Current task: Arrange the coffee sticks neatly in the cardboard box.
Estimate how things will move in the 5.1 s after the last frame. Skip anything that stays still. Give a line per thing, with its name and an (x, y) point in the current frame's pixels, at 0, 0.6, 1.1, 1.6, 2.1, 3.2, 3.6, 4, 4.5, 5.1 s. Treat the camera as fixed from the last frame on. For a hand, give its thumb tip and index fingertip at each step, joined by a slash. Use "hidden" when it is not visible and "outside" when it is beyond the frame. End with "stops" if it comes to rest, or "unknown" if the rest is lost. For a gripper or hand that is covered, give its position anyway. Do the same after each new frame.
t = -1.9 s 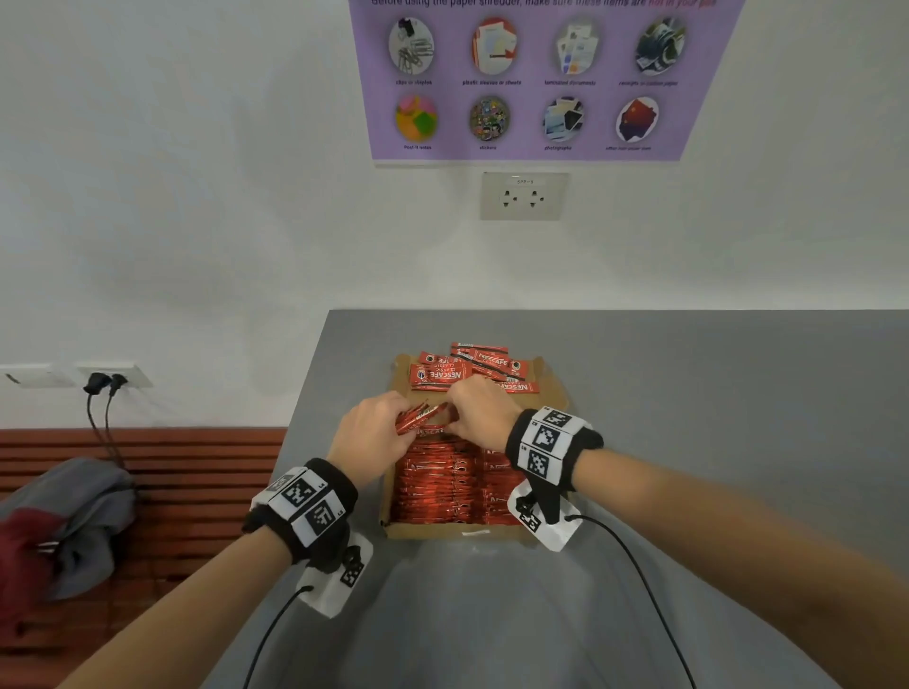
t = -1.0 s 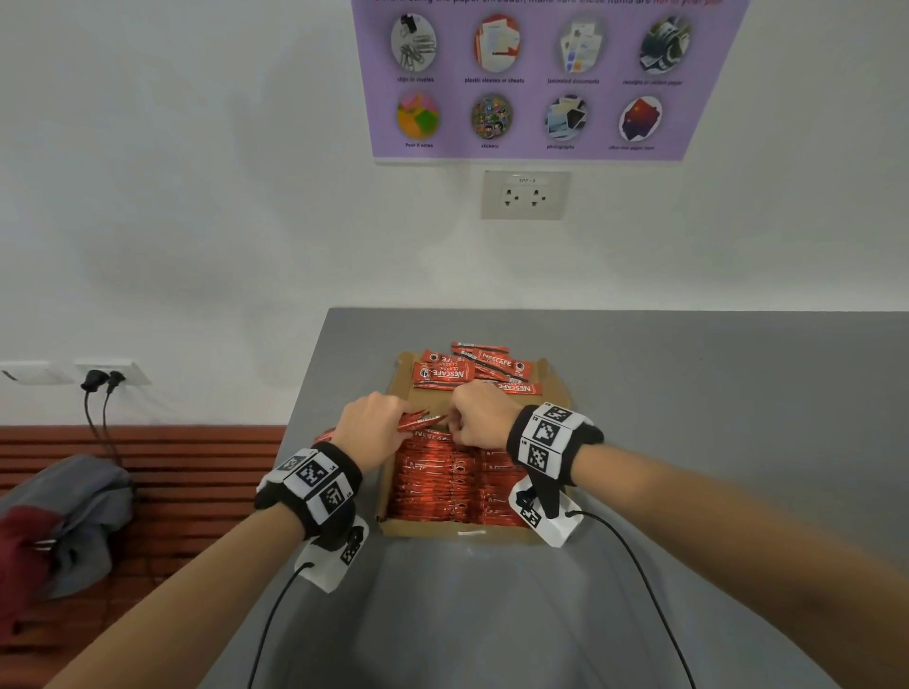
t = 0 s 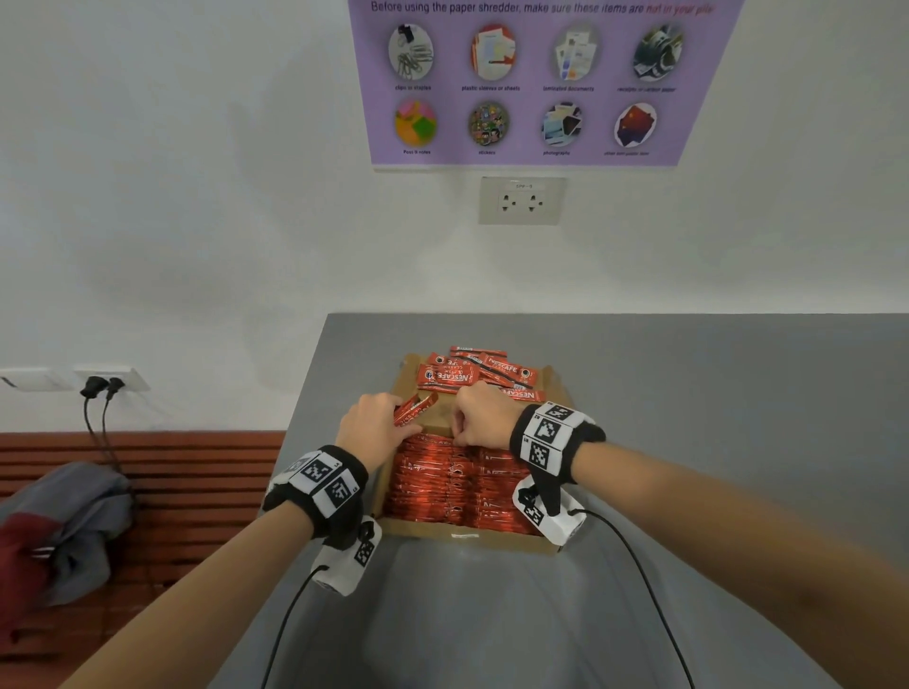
small bunch of red coffee sticks: (412, 409) (415, 450) (425, 461) (404, 406) (411, 405) (425, 405) (441, 442) (451, 448) (444, 453) (450, 420)
red coffee stick: hidden hidden hidden hidden hidden hidden hidden hidden (491, 429) (478, 406)
left hand: (424, 424)/(411, 423) (420, 457)/(435, 440) (428, 466)/(433, 446) (412, 414)/(408, 408) (428, 431)/(411, 426) (423, 416)/(415, 416) (437, 441)/(426, 439) (454, 452)/(446, 461) (473, 463)/(451, 474) (486, 407)/(487, 419)
right hand: (457, 436)/(458, 442) (446, 428)/(449, 431) (445, 428)/(445, 435) (441, 434)/(441, 428) (456, 439)/(464, 419) (496, 423)/(494, 416) (518, 450)/(509, 449) (505, 476)/(498, 456) (503, 423)/(507, 425) (495, 418)/(487, 418)

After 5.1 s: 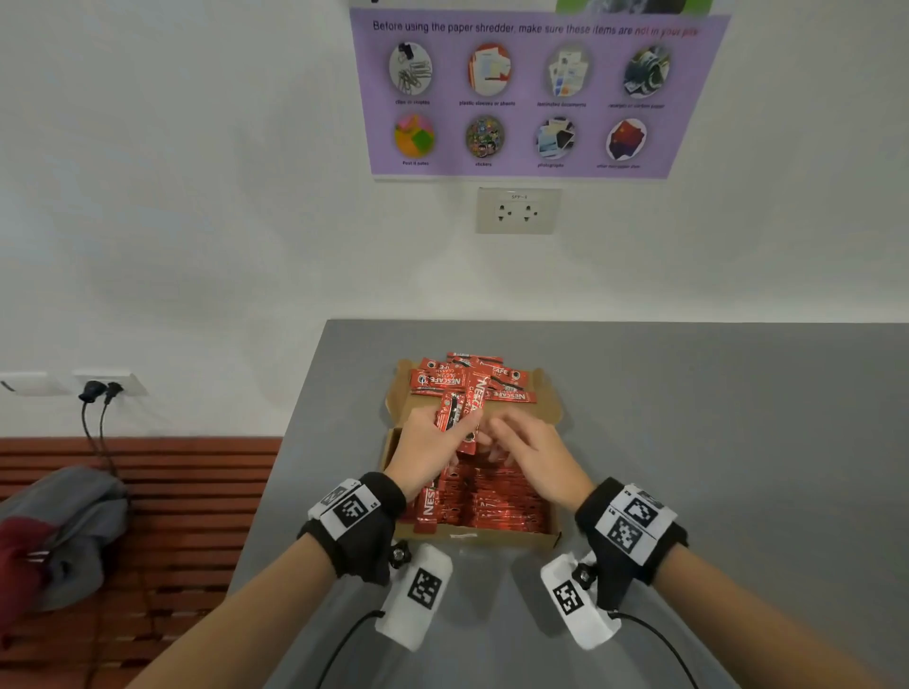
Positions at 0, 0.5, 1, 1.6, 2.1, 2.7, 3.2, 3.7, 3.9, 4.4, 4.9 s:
small bunch of red coffee sticks: (446, 422) (421, 420) (390, 416) (406, 440) (436, 438) (392, 461) (386, 438) (394, 420) (385, 421) (402, 436) (402, 435)
red coffee stick: (473, 409) (485, 431) (430, 442) (433, 447) hidden hidden hidden (431, 446) stops
red coffee stick: hidden hidden hidden hidden hidden (443, 427) (443, 442) (434, 403) (435, 412) (432, 456) (431, 459)
left hand: (481, 410)/(481, 422) (438, 425)/(435, 441) (394, 424)/(393, 431) (417, 443)/(416, 437) (465, 448)/(456, 449) (431, 409)/(437, 437) (429, 422)/(429, 427) (434, 394)/(430, 400) (432, 400)/(421, 391) (419, 454)/(415, 451) (417, 448)/(412, 446)
right hand: (490, 421)/(482, 421) (496, 432)/(489, 425) (439, 439)/(442, 437) (459, 452)/(464, 453) (454, 396)/(451, 400) (467, 421)/(462, 413) (463, 429)/(457, 425) (438, 423)/(440, 402) (451, 425)/(447, 418) (451, 451)/(448, 449) (443, 442)/(445, 440)

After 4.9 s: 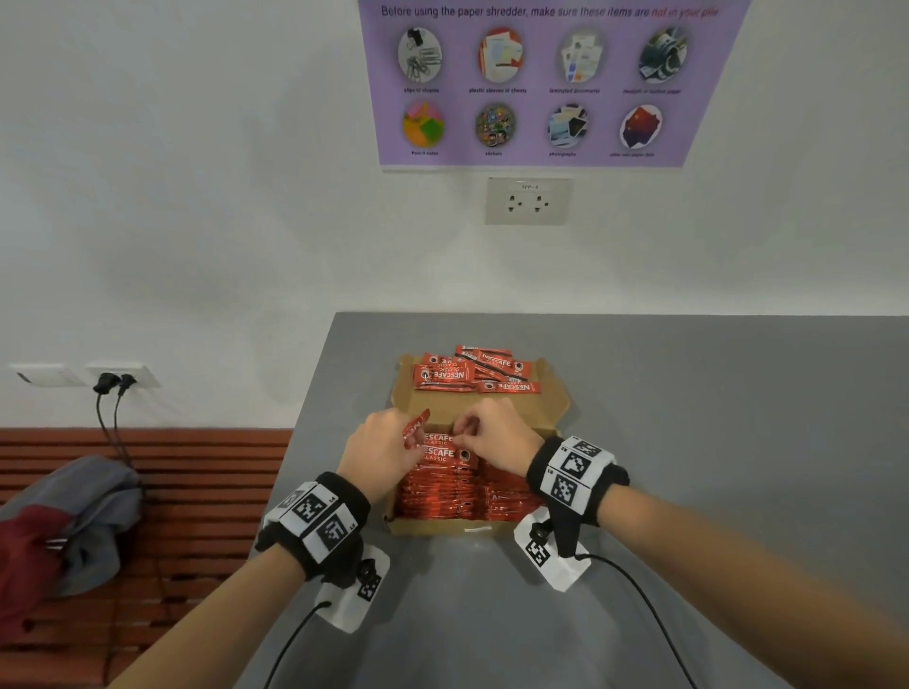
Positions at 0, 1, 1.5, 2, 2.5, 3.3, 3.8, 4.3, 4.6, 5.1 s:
small bunch of red coffee sticks: (412, 428) (376, 486) (368, 479) hidden hidden hidden hidden (419, 391) (431, 370) (404, 388)
red coffee stick: hidden (461, 423) (430, 418) (445, 478) (447, 460) (436, 469) stops
red coffee stick: hidden hidden hidden hidden hidden hidden hidden (436, 411) (454, 406) (471, 403)
left hand: (426, 441)/(422, 439) (455, 441)/(451, 445) (434, 407)/(428, 389) (425, 450)/(425, 434) (445, 468)/(439, 439) (438, 468)/(436, 451) (431, 452)/(430, 439) (416, 350)/(431, 349) (435, 389)/(455, 397) (403, 370)/(422, 377)
right hand: (452, 436)/(455, 433) (465, 404)/(464, 370) (461, 425)/(453, 421) (470, 456)/(467, 457) (475, 437)/(472, 441) (468, 451)/(467, 456) (474, 434)/(469, 435) (416, 426)/(415, 427) (434, 417)/(430, 409) (452, 410)/(450, 413)

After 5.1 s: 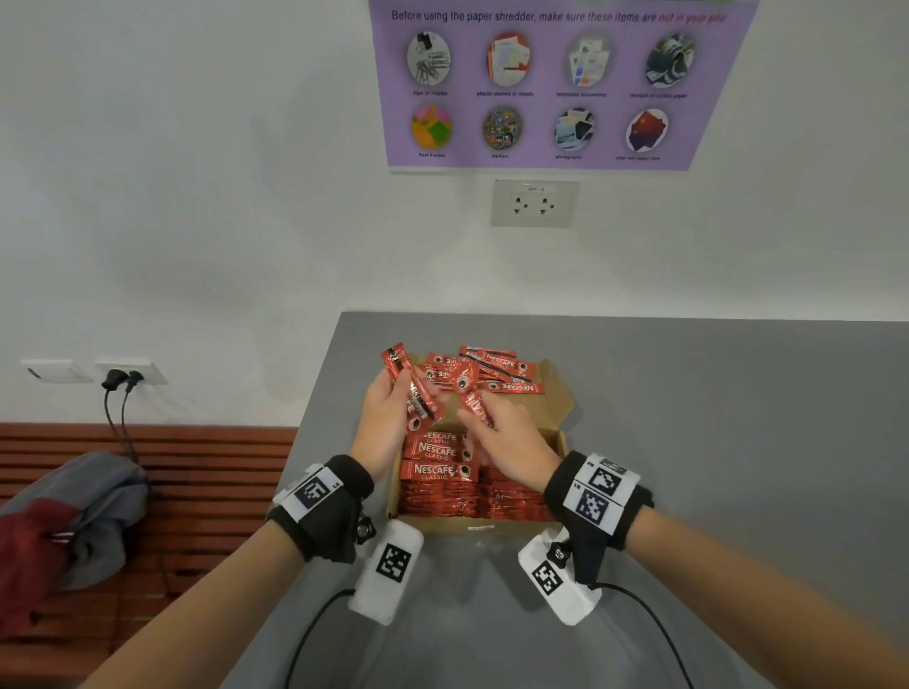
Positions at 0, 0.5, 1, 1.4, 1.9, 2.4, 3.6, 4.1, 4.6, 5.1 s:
small bunch of red coffee sticks: (409, 386) (428, 391) (414, 428) (410, 447) (388, 421) (403, 426) (412, 434) (418, 470) (448, 450) hidden
red coffee stick: (476, 402) (461, 428) (443, 451) (440, 481) stops
red coffee stick: hidden hidden hidden hidden hidden hidden (447, 464) (438, 498) stops
left hand: (409, 368)/(427, 376) (458, 408)/(449, 412) (441, 455)/(434, 448) (432, 485)/(429, 451) (406, 426)/(401, 442) (419, 434)/(411, 440) (440, 455)/(443, 454) (434, 503)/(435, 483) (447, 458)/(464, 428) (429, 477)/(433, 469)
right hand: (456, 409)/(454, 412) (469, 391)/(448, 388) (467, 442)/(467, 435) (449, 475)/(456, 474) (464, 440)/(468, 445) (474, 457)/(471, 451) (460, 452)/(458, 451) (444, 489)/(446, 487) (448, 436)/(442, 423) (461, 492)/(462, 476)

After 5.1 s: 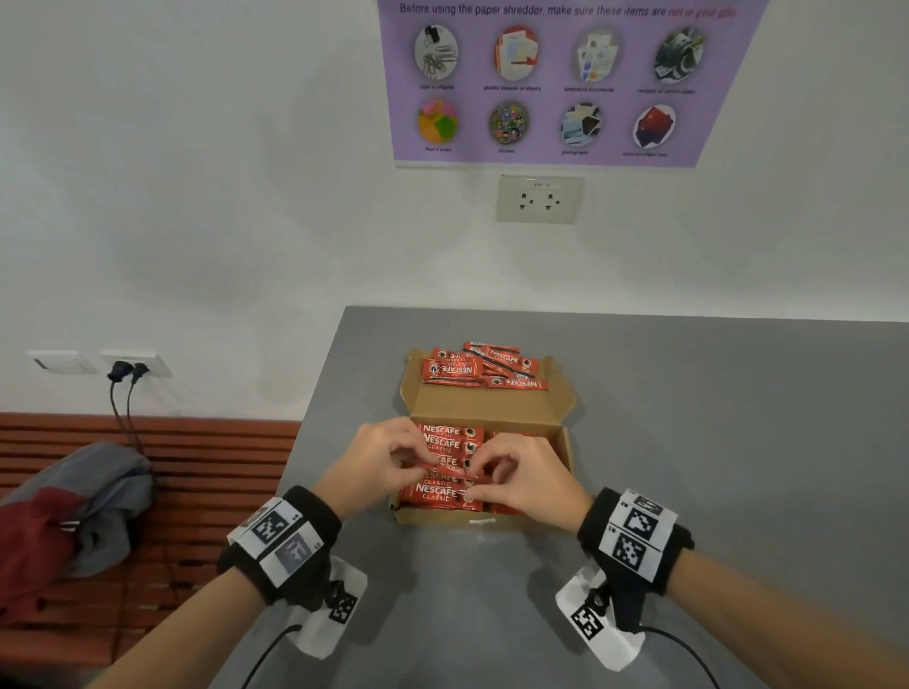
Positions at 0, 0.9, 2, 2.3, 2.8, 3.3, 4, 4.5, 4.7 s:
red coffee stick: hidden (440, 421) (436, 498) stops
bunch of red coffee sticks: (453, 368) (453, 368) (453, 368) (453, 368) (453, 368) (473, 358) (470, 352) (468, 332) (466, 319)
bunch of red coffee sticks: (501, 359) (501, 359) (501, 359) (501, 359) (501, 359) (496, 349) (484, 350) (485, 334) (492, 308)
left hand: (432, 470)/(436, 462) (450, 415)/(438, 401) (425, 454)/(424, 446) (389, 447)/(387, 438) (399, 435)/(394, 429) (463, 383)/(465, 343) (461, 361)/(463, 347) (455, 343)/(457, 335) (455, 330)/(452, 326)
right hand: (463, 485)/(465, 470) (444, 445)/(440, 424) (447, 495)/(452, 487) (533, 433)/(533, 418) (550, 434)/(549, 418) (499, 382)/(495, 337) (481, 375)/(482, 346) (487, 351)/(483, 340) (504, 328)/(506, 324)

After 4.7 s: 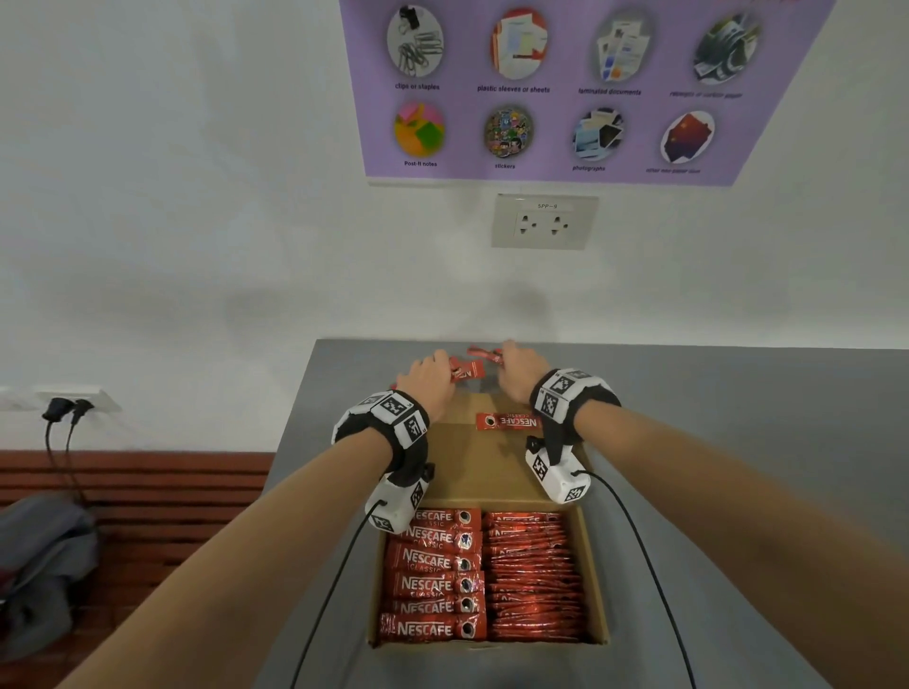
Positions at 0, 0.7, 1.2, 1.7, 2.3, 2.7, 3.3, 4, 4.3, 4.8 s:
bunch of red coffee sticks: (457, 371) (469, 398) (462, 394) (466, 394) (471, 382) (470, 351) (391, 422) (376, 434) (378, 443) (392, 408)
bunch of red coffee sticks: (489, 355) (500, 384) (489, 354) (499, 432) (497, 417) (522, 379) (623, 448) (590, 419) (591, 420) (606, 397)
red coffee stick: (510, 422) (510, 422) (510, 422) (516, 446) (493, 426) hidden hidden hidden hidden hidden
left hand: (443, 375)/(440, 368) (451, 403)/(451, 391) (444, 405)/(447, 391) (452, 405)/(457, 389) (452, 393)/(458, 375) (459, 363)/(456, 356) (410, 432)/(382, 420) (390, 440)/(385, 435) (403, 447)/(400, 438) (399, 408)/(399, 412)
right hand: (501, 370)/(503, 363) (496, 415)/(503, 397) (502, 365)/(501, 352) (507, 453)/(508, 435) (498, 429)/(511, 421) (511, 379)/(518, 396) (602, 416)/(606, 446) (565, 391)/(541, 422) (547, 437)/(542, 429) (594, 390)/(600, 402)

